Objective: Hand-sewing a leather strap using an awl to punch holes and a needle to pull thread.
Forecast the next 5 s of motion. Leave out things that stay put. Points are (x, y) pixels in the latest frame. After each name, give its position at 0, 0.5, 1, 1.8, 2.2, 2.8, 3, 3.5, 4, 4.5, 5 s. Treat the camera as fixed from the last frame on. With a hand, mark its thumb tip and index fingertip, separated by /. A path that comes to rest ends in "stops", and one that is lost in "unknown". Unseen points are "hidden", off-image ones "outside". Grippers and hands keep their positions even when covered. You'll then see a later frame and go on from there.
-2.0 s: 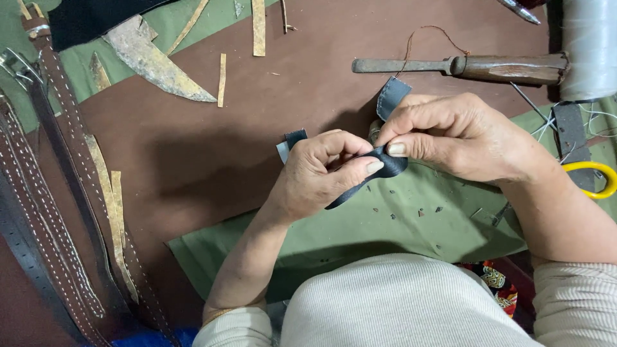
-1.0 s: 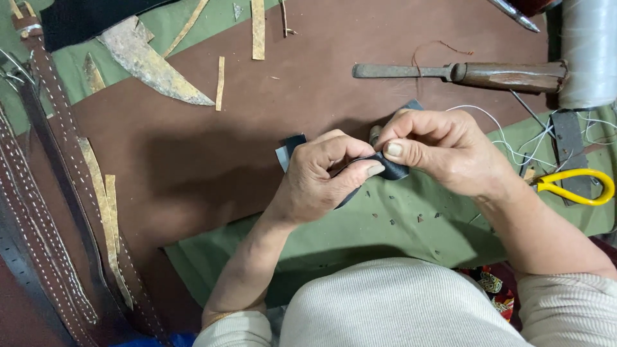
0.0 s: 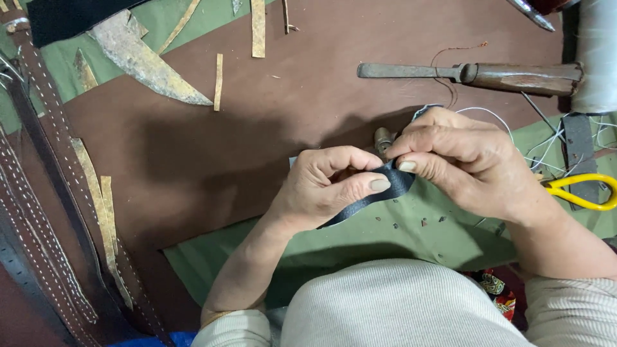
black leather strap: (391, 181) (397, 181) (399, 182) (402, 181) (406, 179) (400, 178) (407, 176) (393, 164) (374, 149) (367, 157) (368, 172)
needle with reddish-brown thread: (389, 161) (390, 165) (389, 167) (394, 166) (398, 164) (396, 157) (398, 156) (391, 147) (388, 170) hidden hidden
left hand: (382, 183)/(384, 177) (386, 181)/(382, 181) (388, 180)/(382, 179) (393, 181)/(388, 172) (398, 177)/(392, 173) (395, 167)/(390, 161) (401, 171)/(393, 164) (386, 160)/(383, 157) (367, 153)/(362, 132) (358, 157)/(358, 143) (355, 165)/(358, 154)
right hand: (405, 163)/(390, 157) (407, 166)/(387, 157) (401, 172)/(384, 167) (405, 167)/(393, 165) (407, 164)/(397, 161) (408, 153)/(396, 151) (410, 148)/(400, 157) (402, 139)/(397, 152) (398, 169)/(400, 164) (367, 164)/(367, 137) (369, 164)/(377, 152)

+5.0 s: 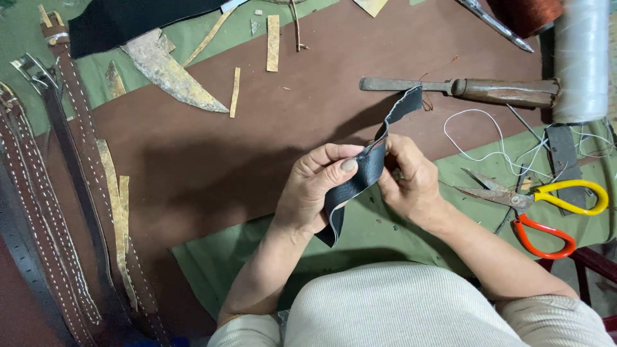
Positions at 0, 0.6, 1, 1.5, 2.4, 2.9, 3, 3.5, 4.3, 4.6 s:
needle with reddish-brown thread: hidden hidden hidden (384, 137) (364, 147) (376, 143) (371, 144) (348, 149) (366, 148) (364, 147)
left hand: (357, 159)/(360, 150) (347, 169)/(352, 160) (352, 158)/(353, 146) (356, 161)/(357, 145) (356, 159)/(357, 145) (357, 158)/(361, 145) stops
right hand: (370, 162)/(377, 151) (367, 165)/(372, 150) (363, 175)/(368, 157) (386, 144)/(384, 135) (363, 144)/(364, 144) (388, 144)/(390, 146) (384, 143)/(384, 143) (359, 152)/(353, 152) (377, 147)/(369, 144) (375, 144)/(367, 144)

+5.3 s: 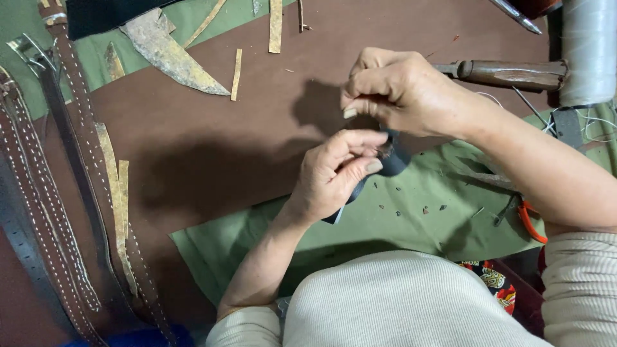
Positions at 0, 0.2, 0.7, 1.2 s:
black leather strap: (389, 161) (373, 150) (348, 140) (350, 143)
wooden-handled awl: hidden hidden (370, 152) (384, 153)
left hand: (379, 163)/(377, 134) (358, 144)/(359, 137) (340, 123)/(342, 120) (341, 127)/(345, 121)
right hand: (345, 110)/(350, 111) (375, 65)/(367, 51) (375, 153)/(363, 168) (372, 166)/(378, 151)

